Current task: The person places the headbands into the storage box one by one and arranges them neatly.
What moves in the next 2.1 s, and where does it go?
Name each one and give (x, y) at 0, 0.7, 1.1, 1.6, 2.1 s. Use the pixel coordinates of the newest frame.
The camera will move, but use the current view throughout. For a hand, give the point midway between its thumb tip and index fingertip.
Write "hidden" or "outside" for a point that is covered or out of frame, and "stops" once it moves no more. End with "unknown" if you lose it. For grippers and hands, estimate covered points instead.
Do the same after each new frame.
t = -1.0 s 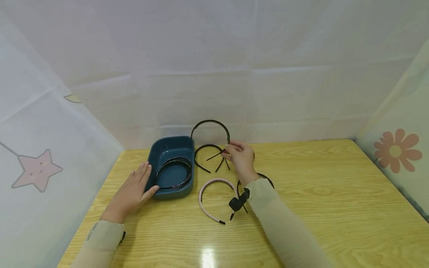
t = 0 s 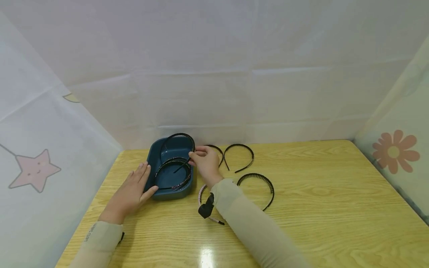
black toothed headband: (178, 152) (176, 162) (175, 164) stops
right hand: (186, 150) (181, 156) (180, 157) (182, 161) (201, 162)

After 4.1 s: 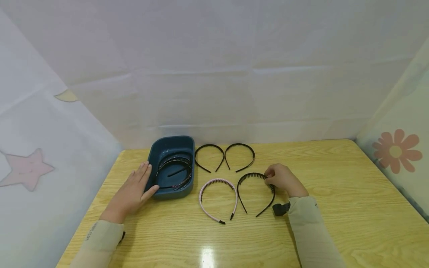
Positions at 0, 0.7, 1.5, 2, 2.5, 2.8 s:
black wide comb headband: (256, 191) (258, 189) (259, 181) (251, 170) (238, 161) (228, 157)
right hand: (259, 178) (263, 177) (266, 167) (261, 162) (250, 157) (242, 155)

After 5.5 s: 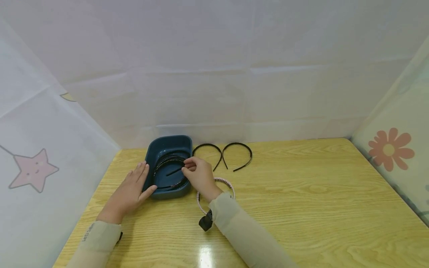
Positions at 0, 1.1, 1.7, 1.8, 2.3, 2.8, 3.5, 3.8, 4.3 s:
pink headband: (216, 198) (216, 198) (216, 198) (216, 198) (215, 198) (214, 198) (216, 190) (216, 182) (213, 169)
right hand: (177, 166) (215, 170) (219, 180) (219, 181) (221, 184) (221, 183) (223, 174) (224, 169) (225, 160)

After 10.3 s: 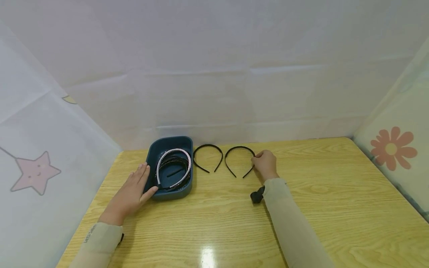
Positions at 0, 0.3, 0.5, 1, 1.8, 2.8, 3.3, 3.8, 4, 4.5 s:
thin black headband: (240, 161) (239, 164) (238, 164) (236, 163) (216, 149) (177, 151) (176, 157) (173, 164) stops
right hand: (248, 159) (248, 159) (247, 158) (243, 156) (228, 148) (188, 152) (186, 154) (181, 155) (181, 156) (191, 155)

